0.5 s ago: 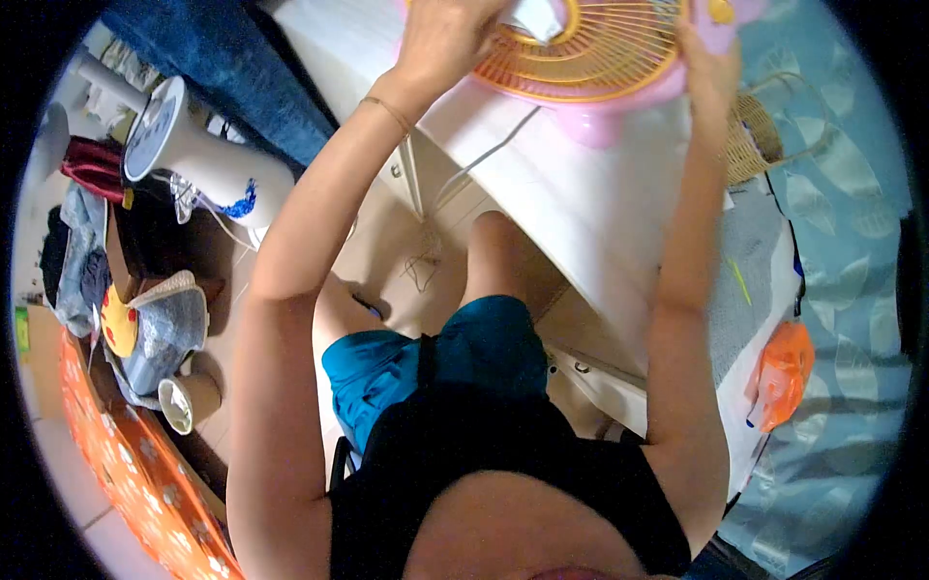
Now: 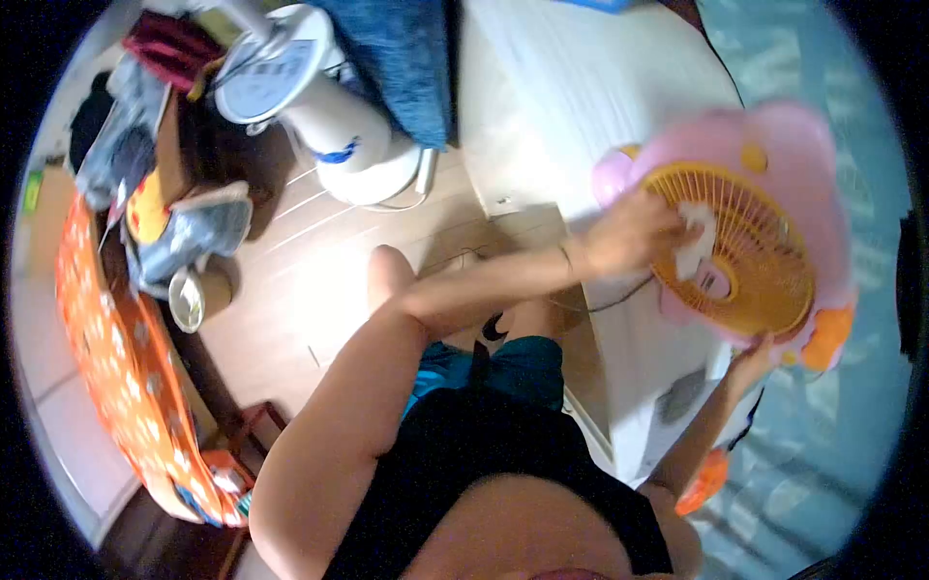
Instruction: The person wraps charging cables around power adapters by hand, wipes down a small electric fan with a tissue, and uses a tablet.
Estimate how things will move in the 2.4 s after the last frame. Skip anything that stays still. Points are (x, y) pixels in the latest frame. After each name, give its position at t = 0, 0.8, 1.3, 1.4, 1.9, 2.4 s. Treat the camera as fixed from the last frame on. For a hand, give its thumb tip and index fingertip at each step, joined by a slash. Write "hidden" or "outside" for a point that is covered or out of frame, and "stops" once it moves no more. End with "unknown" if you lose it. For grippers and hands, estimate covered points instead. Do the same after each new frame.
small pink and yellow electric fan: (734, 244) (716, 264) hidden hidden hidden hidden
crumpled white tissue: (695, 239) (138, 349) (111, 437) (102, 441) (198, 477) (238, 501)
left hand: (665, 249)/(689, 233) (139, 361)/(138, 354) (111, 444)/(115, 442) (96, 443)/(100, 441) (192, 480)/(193, 477) (238, 502)/(233, 496)
right hand: (763, 328)/(766, 320) (480, 303)/(493, 295) (136, 275)/(142, 274) (127, 293)/(134, 292) (113, 383)/(119, 378) (210, 515)/(214, 512)

